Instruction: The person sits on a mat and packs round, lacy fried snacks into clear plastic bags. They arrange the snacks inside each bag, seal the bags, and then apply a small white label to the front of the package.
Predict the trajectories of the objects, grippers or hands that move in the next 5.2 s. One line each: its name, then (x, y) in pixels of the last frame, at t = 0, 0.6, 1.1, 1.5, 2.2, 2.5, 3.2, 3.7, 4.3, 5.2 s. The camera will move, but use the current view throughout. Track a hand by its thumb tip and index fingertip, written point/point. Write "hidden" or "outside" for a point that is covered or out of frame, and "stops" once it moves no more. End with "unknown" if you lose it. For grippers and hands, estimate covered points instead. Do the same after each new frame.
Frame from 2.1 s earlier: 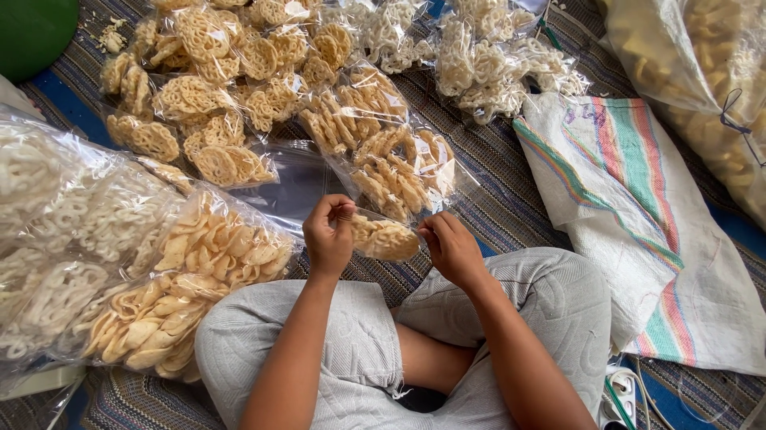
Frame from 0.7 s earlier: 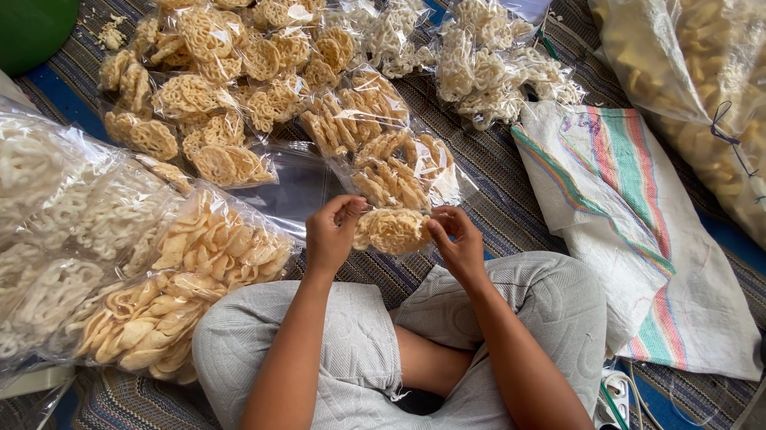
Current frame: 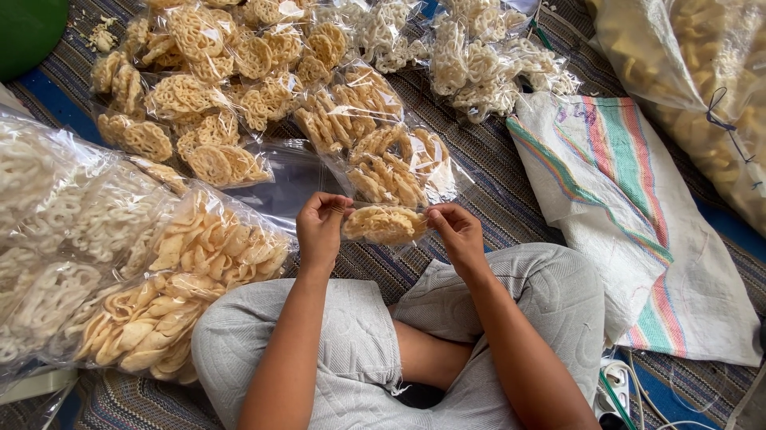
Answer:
small clear packet of round lacy snacks: (385, 223) (394, 237) (395, 242) (395, 242) (400, 253) (399, 251) (393, 245) (373, 227) (440, 200) (436, 240)
left hand: (344, 195)/(345, 203) (377, 210)/(377, 218) (372, 206)/(373, 214) (374, 207)/(375, 214) (395, 219)/(392, 226) (396, 221)/(391, 227) (378, 209)/(374, 215) (336, 189)/(336, 198) (373, 200)/(359, 192) (392, 251)/(393, 231)
right hand: (429, 210)/(427, 207) (411, 228)/(408, 225) (416, 226)/(415, 228) (406, 233)/(407, 228) (405, 234)/(404, 232) (403, 235)/(409, 237) (410, 232)/(417, 233) (424, 222)/(432, 224) (461, 223)/(470, 200) (453, 240)/(452, 230)

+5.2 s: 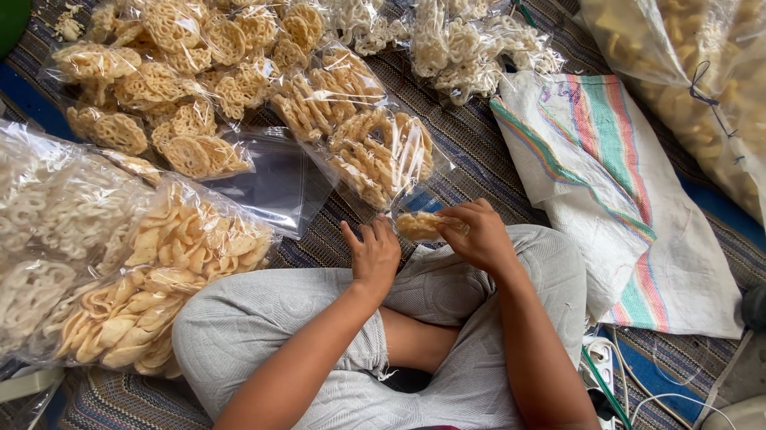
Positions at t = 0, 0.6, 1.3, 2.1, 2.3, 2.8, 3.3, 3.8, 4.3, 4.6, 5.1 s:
small clear packet of round lacy snacks: (425, 226) (408, 218) (397, 220) (377, 209) (365, 200) (353, 204) (347, 201) hidden hidden hidden hidden
left hand: (381, 239)/(381, 218) (380, 236)/(379, 226) (377, 232)/(368, 228) (380, 232)/(372, 225) (377, 233)/(370, 227) (367, 232)/(356, 226) (377, 242)/(339, 204) (368, 238)/(338, 201) (364, 238)/(337, 198) (357, 238)/(330, 198) (354, 230)/(347, 225)
right hand: (442, 226)/(441, 216) (424, 223)/(424, 211) (413, 233)/(413, 219) (397, 234)/(397, 219) (382, 222)/(384, 212) (369, 231)/(370, 212) (368, 215)/(381, 220) (372, 223)/(378, 225) (374, 222)/(388, 229) (363, 246)/(379, 228) (365, 226)/(370, 224)

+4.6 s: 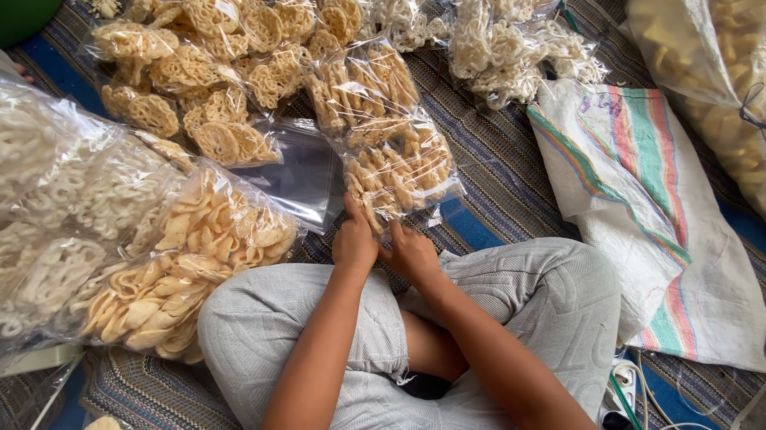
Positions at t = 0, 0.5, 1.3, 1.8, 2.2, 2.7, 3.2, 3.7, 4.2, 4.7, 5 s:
left hand: (369, 237)/(346, 196) (367, 230)/(360, 224) (363, 226)/(358, 219) (365, 228)/(344, 214) (367, 224)/(344, 208) (371, 227)/(347, 210) (355, 241)/(357, 246) (386, 276)/(381, 279) (389, 281)/(384, 244) (388, 270)/(386, 232) (397, 263)/(386, 231)
right hand: (375, 246)/(392, 230) (377, 225)/(382, 225) (366, 220)/(370, 216) (388, 218)/(387, 207) (382, 216)/(390, 225) (374, 228)/(383, 235) (359, 226)/(361, 218) (367, 215)/(379, 216) (373, 210)/(386, 208) (387, 211)/(401, 219) (392, 217)/(399, 226)

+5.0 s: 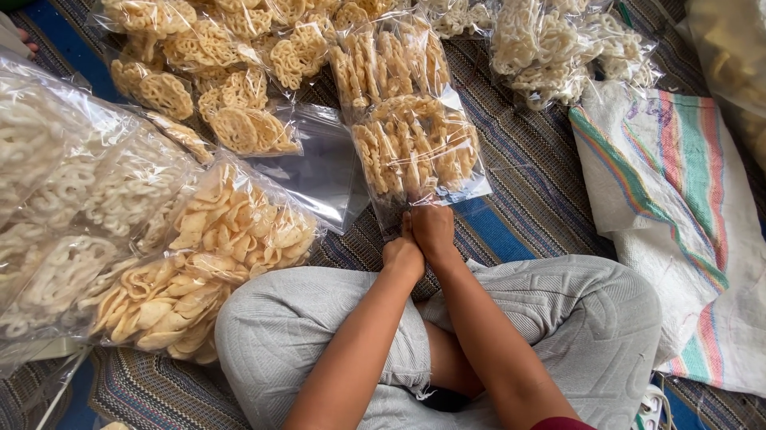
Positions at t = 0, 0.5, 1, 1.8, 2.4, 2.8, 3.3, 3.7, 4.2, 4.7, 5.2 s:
large clear bag of stacked snack packets: (405, 110) (404, 111) (404, 111) (408, 118) (401, 129) (403, 129) (403, 130) (402, 127) (401, 128) (403, 127) (395, 133)
left hand: (416, 257)/(405, 222) (415, 261)/(415, 222) (412, 261)/(416, 224) (422, 263)/(416, 219) (426, 261)/(421, 224) (422, 267)/(428, 234) (433, 264)/(428, 236) (454, 231)/(468, 213) (442, 220)/(457, 207) (446, 220)/(450, 216) (476, 211)/(479, 208)
right hand: (412, 208)/(418, 218) (416, 202)/(434, 208) (418, 205)/(426, 198) (431, 209)/(439, 199) (436, 208)/(445, 208) (431, 207)/(445, 211) (449, 228)/(461, 236) (474, 206)/(481, 212) (468, 217)/(478, 219) (476, 222)/(476, 221) (465, 234)/(461, 237)

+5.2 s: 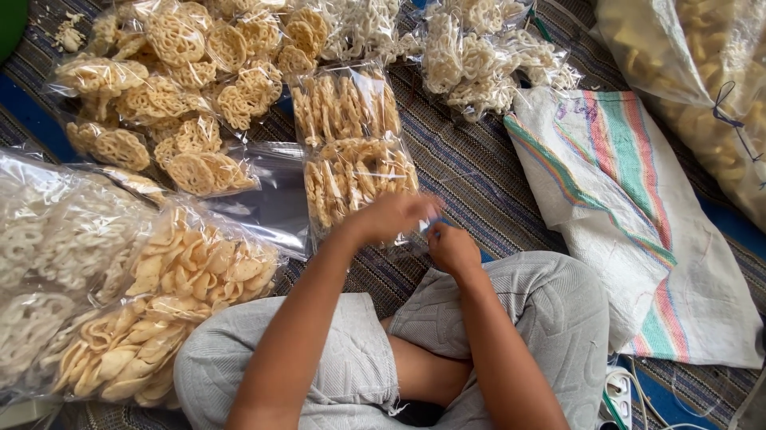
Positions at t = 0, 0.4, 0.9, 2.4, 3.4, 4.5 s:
large clear bag of stacked snack packets: (354, 148) (355, 147) (363, 158) (386, 178) (428, 151) (390, 160)
left hand: (431, 208)/(436, 207) (362, 160)/(349, 129) (322, 146)/(316, 152) (369, 211)/(323, 142) (393, 229)/(339, 168) (387, 232)/(421, 194)
right hand: (433, 235)/(430, 239) (439, 203)/(440, 191) (406, 191)/(426, 183) (427, 191)/(443, 141) (439, 165)/(483, 125) (521, 188)/(518, 177)

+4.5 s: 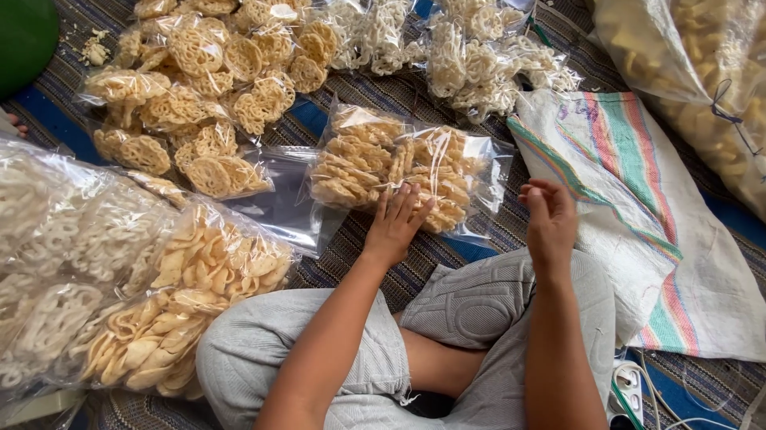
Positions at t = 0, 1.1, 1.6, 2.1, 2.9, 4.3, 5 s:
large clear bag of stacked snack packets: (401, 167) (388, 156) stops
small white printed labels: hidden hidden hidden hidden (360, 201) (419, 199) (413, 200)
left hand: (398, 238)/(432, 199) (185, 404)/(184, 396) unknown
right hand: (534, 191)/(530, 180) (407, 215)/(404, 209) (404, 213)/(402, 208) (405, 216)/(402, 211) (420, 203)/(397, 208) (424, 200)/(432, 183) (416, 201)/(423, 187)

